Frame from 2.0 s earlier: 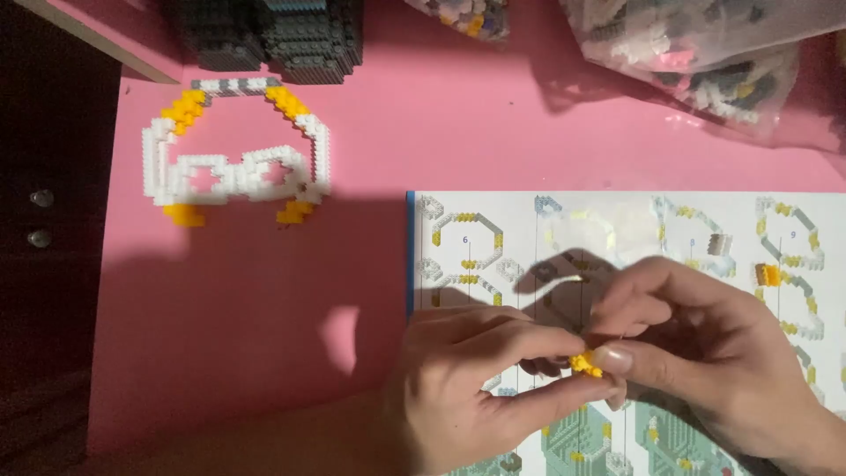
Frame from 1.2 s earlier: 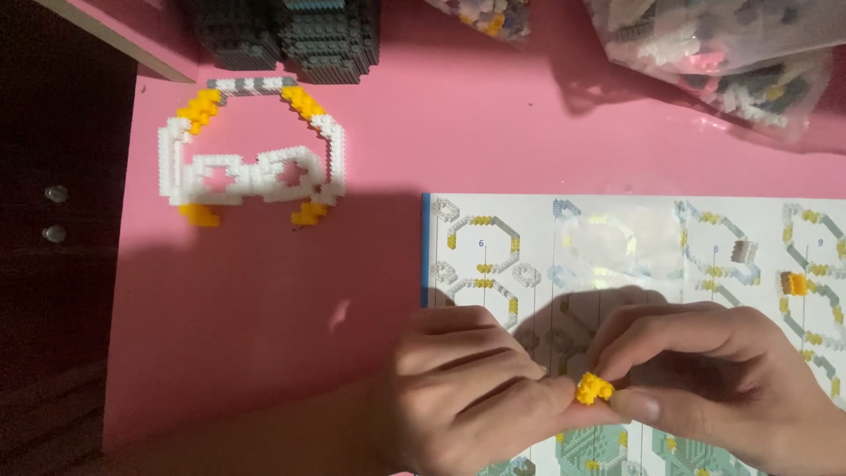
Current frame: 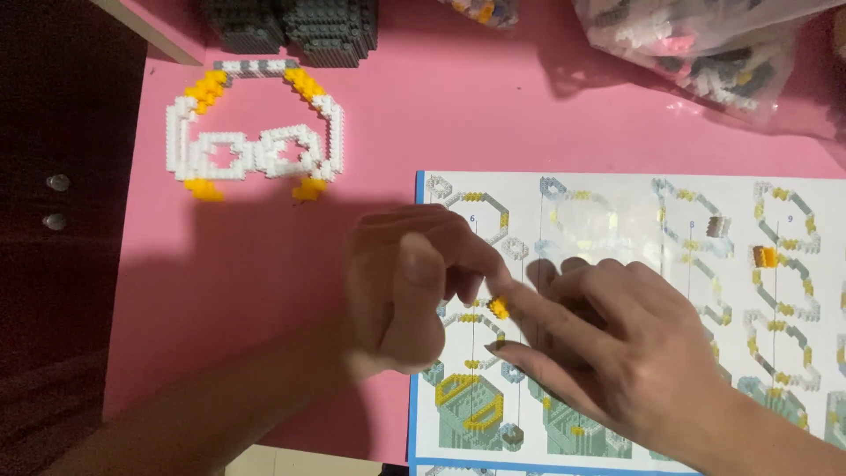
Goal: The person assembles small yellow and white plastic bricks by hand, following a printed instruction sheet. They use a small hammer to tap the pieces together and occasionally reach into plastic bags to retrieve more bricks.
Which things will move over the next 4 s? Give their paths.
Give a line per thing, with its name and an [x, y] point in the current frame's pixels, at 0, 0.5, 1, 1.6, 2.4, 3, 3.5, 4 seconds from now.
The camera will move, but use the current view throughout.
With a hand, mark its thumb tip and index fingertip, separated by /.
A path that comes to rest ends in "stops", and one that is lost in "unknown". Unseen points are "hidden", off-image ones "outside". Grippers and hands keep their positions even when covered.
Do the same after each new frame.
yellow brick cluster: [498, 308] [582, 332] [590, 315] [616, 339] hidden hidden [588, 327] [585, 311]
left hand: [418, 243]/[504, 290] [610, 400]/[580, 295] [589, 337]/[604, 290] [611, 350]/[616, 308] [588, 339]/[606, 331] [597, 341]/[601, 339] [592, 339]/[597, 322] [587, 325]/[600, 295]
right hand: [501, 355]/[503, 282] [598, 311]/[589, 359] [625, 303]/[621, 368] [627, 351]/[605, 336] [610, 367]/[583, 326] [583, 359]/[606, 330] unknown

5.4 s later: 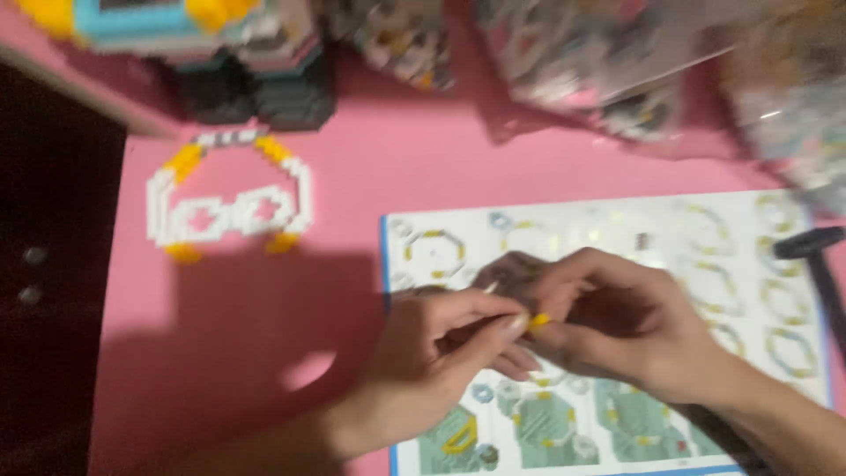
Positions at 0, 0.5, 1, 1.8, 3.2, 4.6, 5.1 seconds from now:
yellow brick cluster: hidden hidden [513, 308] [514, 316] [514, 321] stops
small yellow brick: [539, 321] [530, 314] [535, 321] [539, 320] [542, 321] [526, 310] [527, 312]
left hand: [521, 327]/[533, 323] [517, 325]/[531, 319] [508, 322]/[528, 309] [506, 329]/[530, 316] [506, 333]/[527, 320] [511, 345]/[526, 331] [513, 351]/[522, 331]
right hand: [543, 338]/[533, 304] [545, 334]/[530, 315] [543, 338]/[538, 321] [547, 326]/[537, 311] [546, 331]/[539, 317] [534, 329]/[527, 331] [536, 334]/[530, 333]

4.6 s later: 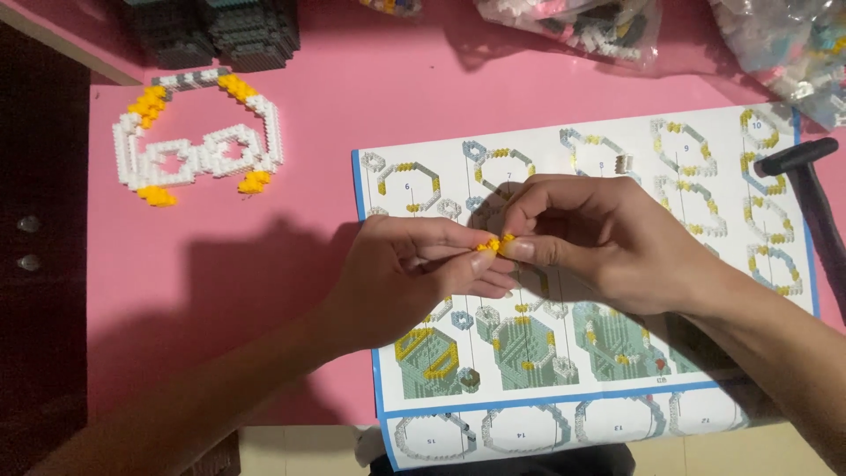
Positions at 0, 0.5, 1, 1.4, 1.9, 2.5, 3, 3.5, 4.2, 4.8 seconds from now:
yellow brick cluster: [488, 246] [491, 250] [492, 243] [519, 272] [516, 277] [501, 290] [483, 271] [482, 267] [516, 266] [492, 223]
small yellow brick: [506, 239] [507, 242] [511, 242] [533, 271] [533, 272] [520, 284] [502, 269] [511, 267] [524, 265] [503, 221]
small white brick: [624, 164] [624, 164] [624, 164] [624, 164] [624, 164] [624, 164] [624, 164] [624, 164] [585, 175] [539, 189]
left hand: [486, 264]/[502, 251] [489, 272]/[500, 255] [491, 263]/[510, 244] [514, 288]/[541, 282] [511, 295]/[531, 273] [511, 292]/[511, 288] [505, 281]/[499, 279] [509, 276]/[514, 294] [528, 284]/[531, 281] [495, 230]/[515, 231]
right hand: [510, 249]/[504, 252] [512, 252]/[506, 253] [533, 247]/[502, 224] [539, 293]/[526, 268] [535, 297]/[528, 267] [511, 304]/[515, 283] [541, 289]/[517, 243] outside [620, 173]/[656, 167] [565, 185]/[539, 184]

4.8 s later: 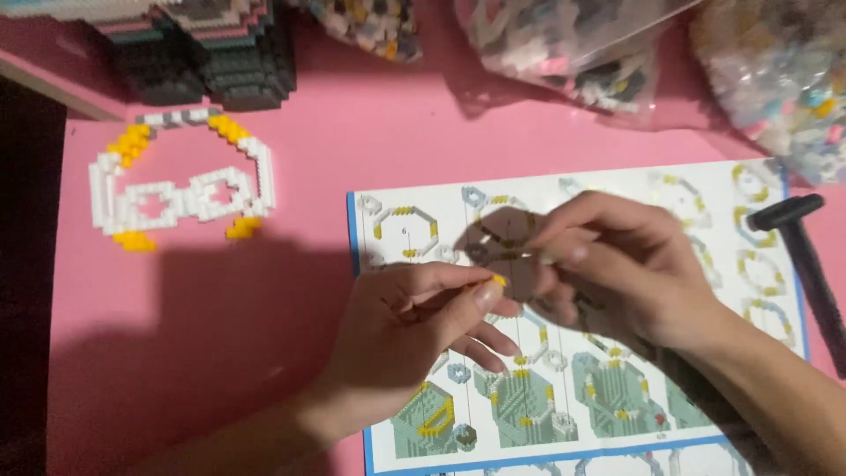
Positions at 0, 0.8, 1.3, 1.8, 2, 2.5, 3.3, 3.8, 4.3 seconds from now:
yellow brick cluster: [489, 282] [483, 286] [478, 288] [488, 295] [486, 293] [498, 306] [498, 307] [493, 305] [493, 314]
small yellow brick: [500, 280] [498, 278] [494, 282] [496, 292] [494, 290] [503, 303] hidden hidden hidden
small white brick: [539, 255] [538, 284] [539, 294] [523, 298] [521, 292] [523, 293] [515, 304] [514, 304] [514, 315]
left hand: [492, 292]/[512, 290] [486, 288]/[509, 284] [479, 310]/[503, 285] [474, 306]/[499, 294] [474, 305]/[499, 296] [485, 312]/[507, 315] [482, 316]/[498, 316] [479, 309]/[495, 325] [480, 313]/[490, 336]
right hand: [566, 251]/[539, 249] [550, 300]/[537, 292] [549, 311]/[527, 288] [535, 310]/[524, 298] [535, 301]/[511, 287] [537, 296]/[514, 287] [527, 305]/[509, 297] [528, 309]/[516, 293] [527, 321]/[517, 307]

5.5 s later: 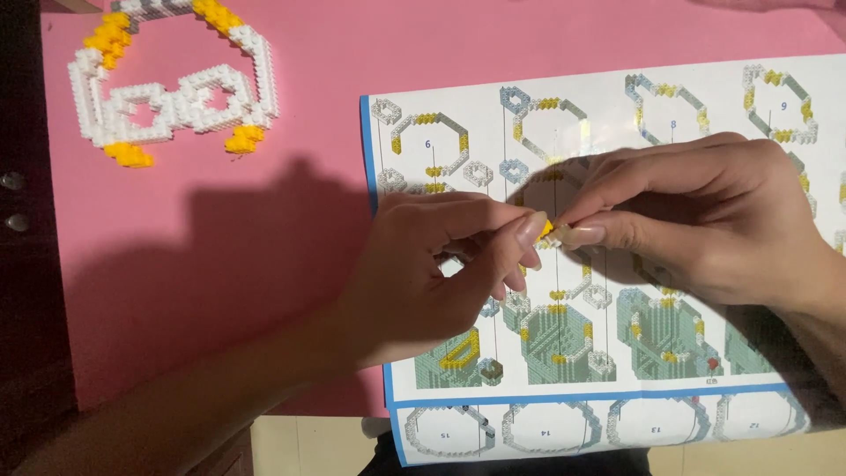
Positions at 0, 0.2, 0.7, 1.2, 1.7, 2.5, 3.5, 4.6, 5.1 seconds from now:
yellow brick cluster: [545, 229] [545, 227] [549, 228] [550, 225] [544, 217] [542, 222] [542, 215] [556, 251] [558, 244]
small white brick: [560, 234] [561, 230] [561, 228] [560, 217] [555, 224] [553, 224] [550, 214] [583, 258] [585, 259]
left hand: [527, 232]/[542, 261] [527, 229]/[543, 258] [531, 233]/[540, 265] [530, 225]/[545, 253] [531, 216]/[540, 253] [527, 221]/[538, 256] [530, 225]/[541, 239] [545, 295]/[573, 235] [549, 304]/[548, 253]
right hand: [579, 237]/[568, 221] [581, 236]/[571, 219] [578, 232]/[569, 215] [572, 225]/[563, 208] [578, 223]/[564, 208] [573, 224]/[562, 208] [565, 217]/[554, 211] outside [820, 357]/[829, 332]

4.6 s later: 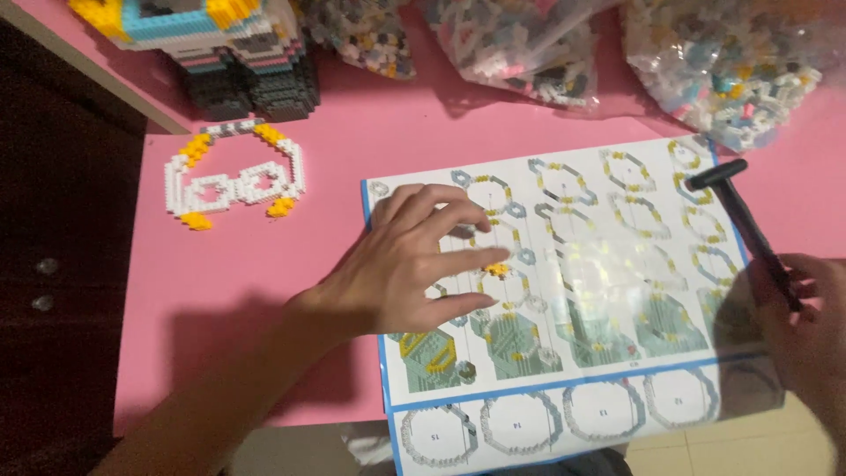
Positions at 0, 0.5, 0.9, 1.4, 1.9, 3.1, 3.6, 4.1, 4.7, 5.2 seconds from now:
yellow brick cluster: [493, 268] [493, 263] [491, 264] [487, 267] [487, 264] [489, 267] [540, 330] [533, 341] [500, 285] [491, 264]
small yellow brick: [502, 270] [503, 268] [502, 268] [498, 271] [497, 269] [501, 266] hidden hidden [514, 285] hidden
small white brick: [510, 271] [511, 271] [509, 270] [505, 272] [504, 271] [511, 264] [525, 300] [543, 343] [529, 285] hidden
small black hammer: [745, 225] [735, 246] [553, 315] [592, 295] [586, 290] [707, 226] [692, 234] [689, 234] [683, 233] [705, 219]
left hand: [492, 301]/[501, 256] [493, 304]/[489, 272] [492, 307]/[489, 267] [490, 308]/[477, 281] [485, 321]/[491, 263] [487, 296]/[483, 262] [529, 318]/[532, 328] [531, 334]/[524, 331] [509, 291]/[519, 281] [510, 269]/[510, 270]
right hand: [758, 275]/[772, 261] [724, 353]/[727, 334] [627, 382]/[636, 344] [639, 368]/[657, 334] [638, 365]/[652, 342] [734, 315]/[753, 294] [747, 299]/[756, 285] [733, 288]/[738, 281] [743, 285]/[759, 275] [672, 84]/[675, 81]

